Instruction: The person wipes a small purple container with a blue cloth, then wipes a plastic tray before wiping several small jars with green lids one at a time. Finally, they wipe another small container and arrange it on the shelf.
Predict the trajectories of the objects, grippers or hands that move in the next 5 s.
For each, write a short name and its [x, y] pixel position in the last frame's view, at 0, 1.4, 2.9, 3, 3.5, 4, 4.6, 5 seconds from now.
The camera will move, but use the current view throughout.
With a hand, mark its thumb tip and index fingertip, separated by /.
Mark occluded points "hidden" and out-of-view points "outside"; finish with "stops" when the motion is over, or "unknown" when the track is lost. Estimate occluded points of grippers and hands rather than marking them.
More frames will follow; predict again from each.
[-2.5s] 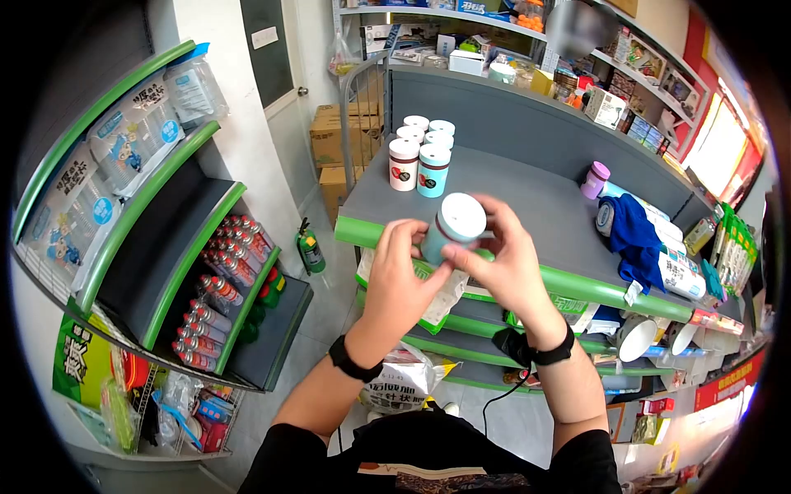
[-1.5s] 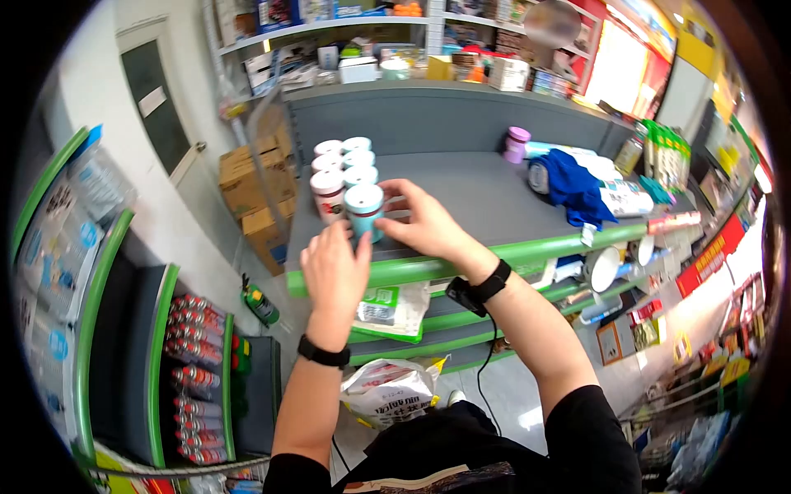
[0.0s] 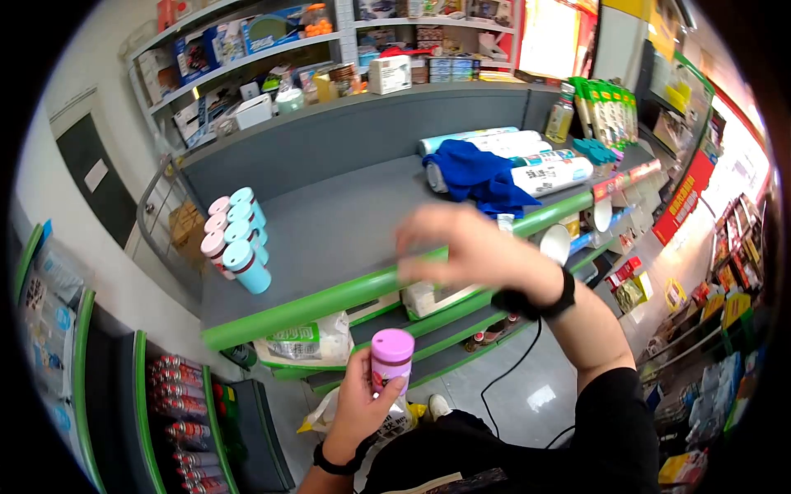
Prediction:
small purple container: [391, 361] hidden hidden [531, 406] [518, 404] [523, 407] [528, 410] [518, 387]
blue cloth: [480, 177] [467, 387] [593, 375] [589, 384] [590, 377] [548, 393] [573, 389] [578, 378]
left hand: [401, 380]/[378, 349] [454, 415]/[451, 391] [579, 403]/[570, 376] [579, 407]/[567, 380] [571, 405]/[558, 380] [530, 411]/[535, 389] [565, 411]/[548, 387] [559, 397]/[548, 385]
right hand: [409, 278]/[408, 254] [456, 405]/[453, 400] [593, 386]/[588, 379] [596, 377]/[587, 377] [582, 404]/[583, 393] [546, 436]/[548, 424] [575, 378]/[560, 376] [585, 373]/[571, 370]

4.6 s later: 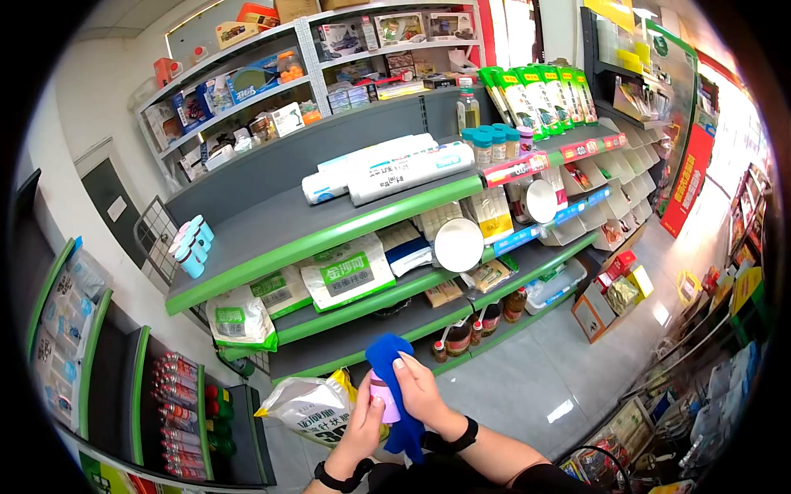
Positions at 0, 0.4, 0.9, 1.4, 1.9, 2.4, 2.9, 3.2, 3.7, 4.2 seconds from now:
small purple container: [384, 399] [375, 373] [379, 363] [371, 370] [345, 372] [356, 379] [367, 385] [371, 392] [362, 396] [356, 391]
blue cloth: [395, 377] [390, 361] [390, 360] [382, 359] [374, 369] [372, 370] [386, 398] [388, 405] [376, 383] [380, 373]
left hand: [378, 397]/[374, 369] [376, 380]/[375, 368] [375, 367]/[373, 359] [353, 359]/[371, 358] [329, 356]/[364, 351] [346, 367]/[355, 373] [363, 383]/[355, 372] [342, 381]/[354, 377] [339, 381]/[358, 383] [329, 390]/[355, 380]
right hand: [392, 363]/[385, 360] [396, 357]/[387, 353] [409, 338]/[386, 347] [400, 345]/[375, 345] [364, 390]/[377, 358] [366, 387]/[376, 379] [389, 348]/[371, 359] [396, 346]/[375, 361] [378, 365]/[365, 363] [372, 391]/[374, 369]

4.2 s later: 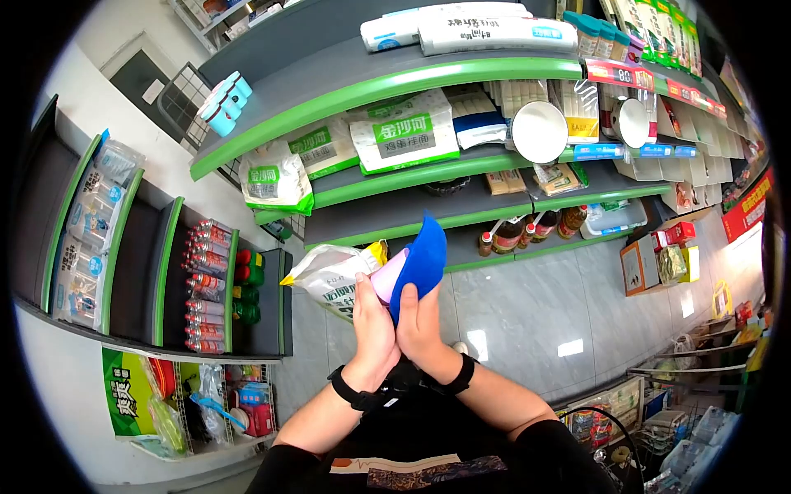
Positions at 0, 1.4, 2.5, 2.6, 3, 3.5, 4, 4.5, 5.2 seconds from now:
small purple container: [388, 278] [409, 251] [290, 203] [249, 191] [189, 186] [162, 149] [196, 132] stops
blue cloth: [423, 262] [418, 270] [353, 251] [358, 240] [345, 233] [347, 221] [354, 204] [357, 209] [420, 70]
left hand: [356, 273]/[391, 263] [399, 258]/[385, 244] [282, 203]/[283, 186] [247, 195]/[240, 174] [201, 191]/[191, 168] [172, 147]/[162, 134] [202, 132]/[197, 118] [205, 131]/[195, 124] [239, 202]/[239, 198]
right hand: [408, 284]/[416, 255] [439, 251]/[410, 246] [338, 206]/[333, 206] [337, 199]/[334, 200] [318, 191]/[316, 192] [318, 179]/[318, 179] [328, 163]/[326, 164] [332, 168]/[330, 168] [409, 0]/[401, 12]

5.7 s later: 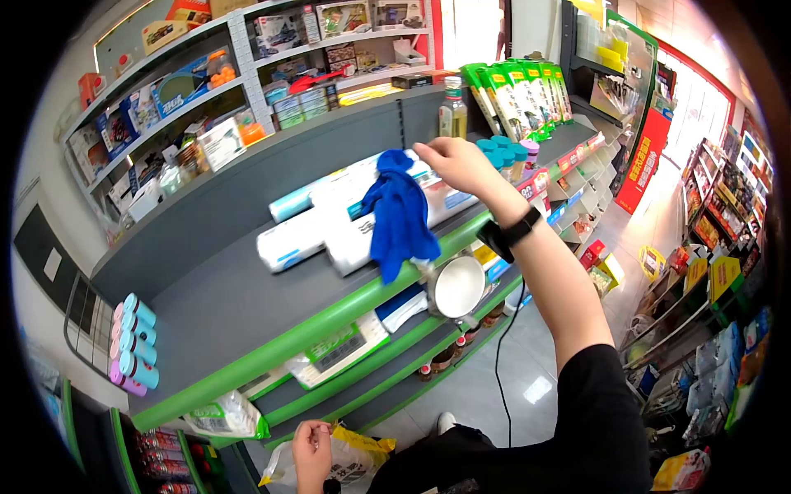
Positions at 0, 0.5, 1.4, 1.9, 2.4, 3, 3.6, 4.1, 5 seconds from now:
small jar with teal-green lid: hidden [472, 159] [471, 164] [468, 147] [436, 138] stops
small jar with teal-green lid: hidden [487, 174] [485, 172] [484, 155] [449, 143] [444, 152] stops
left hand: [323, 426]/[326, 428] [419, 371]/[415, 371] [433, 352]/[428, 352] [428, 352]/[422, 352] [426, 351]/[421, 352] [428, 354]/[423, 356] [436, 361]/[430, 360] [426, 372]/[420, 374] [432, 302]/[425, 298]
right hand: [418, 148]/[431, 159] [528, 148]/[529, 127] [489, 182]/[460, 149] [486, 165]/[461, 132] [448, 148]/[429, 122] [450, 149]/[431, 120] [500, 175]/[475, 152] [501, 174]/[479, 151] [434, 146]/[444, 127]

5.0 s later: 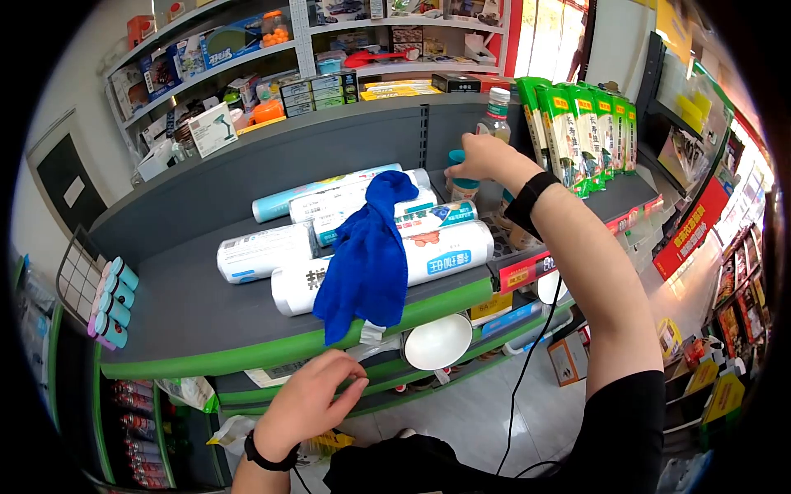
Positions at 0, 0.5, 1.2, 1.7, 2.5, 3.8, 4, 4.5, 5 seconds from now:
small jar with teal-green lid: [456, 168] [362, 178] [201, 212] [213, 226] [212, 219] stops
small jar with teal-green lid: [465, 188] [378, 194] [223, 218] [233, 230] [234, 214] stops
small jar with teal-green lid: [511, 204] [511, 204] [511, 204] [511, 204] [511, 204] [513, 171] [411, 175] [197, 247] [214, 241]
small jar with teal-green lid: [527, 227] [527, 227] [527, 227] [527, 227] [527, 227] [547, 193] [505, 170] [239, 201] [242, 219]
left hand: [362, 385]/[357, 377] [296, 388]/[291, 380] [178, 229]/[175, 218] [198, 227]/[196, 216] [443, 252]/[447, 233] [521, 184]/[504, 152] [414, 197]/[389, 146] [192, 253]/[182, 231] [209, 248]/[199, 236]
right hand: [451, 174]/[473, 152] [446, 168]/[458, 158] [193, 218]/[183, 199] [206, 231]/[198, 207] [531, 205]/[527, 172] [553, 203]/[558, 169] [511, 178]/[518, 143] [228, 213]/[240, 175] [234, 235]/[242, 201]

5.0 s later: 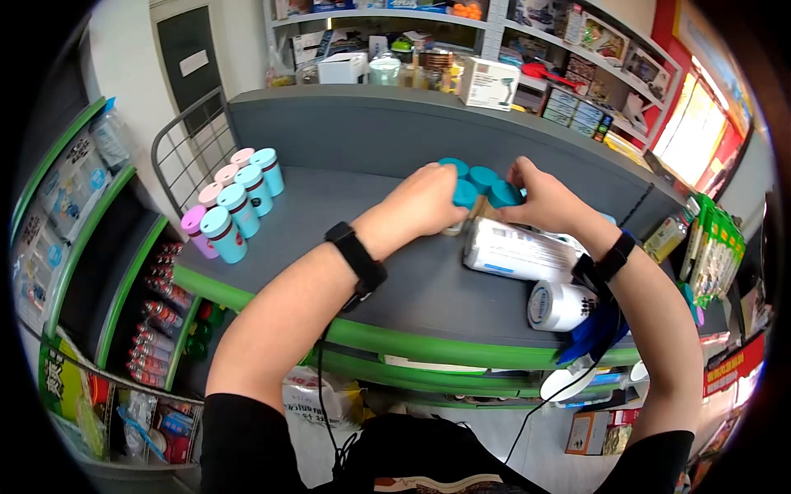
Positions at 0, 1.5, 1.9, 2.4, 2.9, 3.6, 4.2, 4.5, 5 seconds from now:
small jar with teal-green lid: [501, 200] [480, 201] stops
small jar with teal-green lid: hidden [689, 299] [684, 296] [707, 275] [564, 208] [538, 210] [533, 204] [517, 214] [517, 214]
small jar with teal-green lid: hidden [689, 320] [692, 322] [712, 294] [603, 189] [544, 179] [535, 197] [531, 205] [531, 205]
left hand: [459, 211]/[446, 190] [682, 310]/[694, 285] [680, 305]/[687, 292] [710, 285]/[714, 253] [572, 218]/[571, 182] [529, 223]/[532, 191] [528, 223]/[524, 199] [592, 283]/[597, 262] [650, 357]/[656, 343]
right hand: [500, 216]/[513, 183] [687, 329]/[696, 291] [687, 329]/[697, 298] [711, 297]/[723, 273] [605, 193]/[614, 159] [548, 199]/[553, 174] [557, 209]/[556, 189] [697, 248]/[697, 241] [689, 328]/[696, 302]

